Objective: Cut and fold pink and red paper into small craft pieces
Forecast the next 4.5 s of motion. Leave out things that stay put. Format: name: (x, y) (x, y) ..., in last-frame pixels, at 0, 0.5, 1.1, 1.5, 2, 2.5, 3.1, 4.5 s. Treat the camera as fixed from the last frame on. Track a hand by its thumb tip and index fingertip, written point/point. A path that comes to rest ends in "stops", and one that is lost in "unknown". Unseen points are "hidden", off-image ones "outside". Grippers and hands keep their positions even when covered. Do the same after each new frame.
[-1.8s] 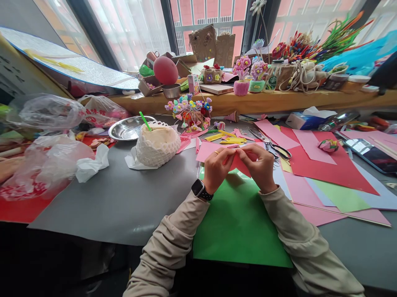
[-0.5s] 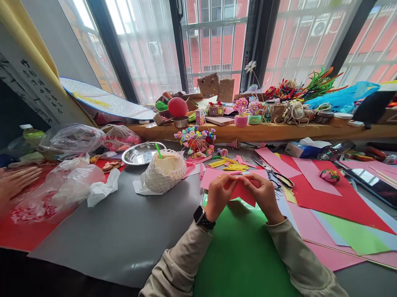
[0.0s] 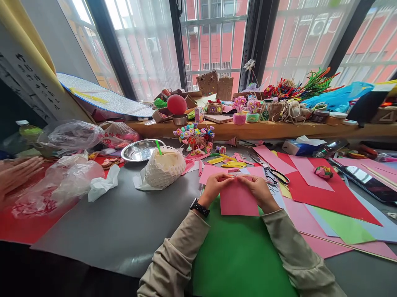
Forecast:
pink paper piece: (246, 199) (246, 199) (245, 198) (244, 194) (244, 195) (242, 193) (242, 193) (241, 189)
left hand: (234, 179)/(234, 179) (234, 180)/(234, 180) (234, 181)/(234, 180) (233, 180)/(228, 171) stops

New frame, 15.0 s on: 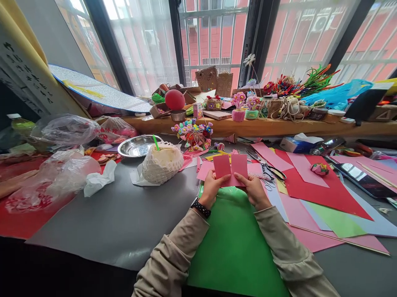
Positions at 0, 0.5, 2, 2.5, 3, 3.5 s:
pink paper piece: (222, 168) (223, 167) (222, 168) (224, 172) (218, 166) (219, 177)
left hand: (230, 175)/(223, 170) (231, 177)/(223, 171) (231, 177)/(223, 170) (233, 178)/(224, 171) (228, 174)/(219, 170) (223, 175)/(213, 167)
right hand: (236, 174)/(234, 174) (237, 175)/(236, 175) (235, 177)/(234, 176) (236, 176)/(235, 175) (239, 174)/(240, 175) (239, 173)/(241, 170)

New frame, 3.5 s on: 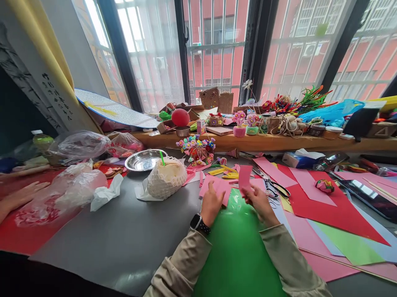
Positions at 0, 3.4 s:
pink paper piece: (244, 178) (234, 199)
pink paper piece: (222, 191) (221, 202)

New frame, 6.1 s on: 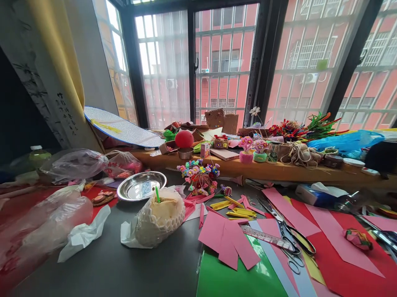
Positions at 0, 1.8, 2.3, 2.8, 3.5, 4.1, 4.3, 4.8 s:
pink paper piece: (244, 247) (244, 247) (244, 247) (244, 247) (246, 243) (241, 241) (242, 241) (242, 237)

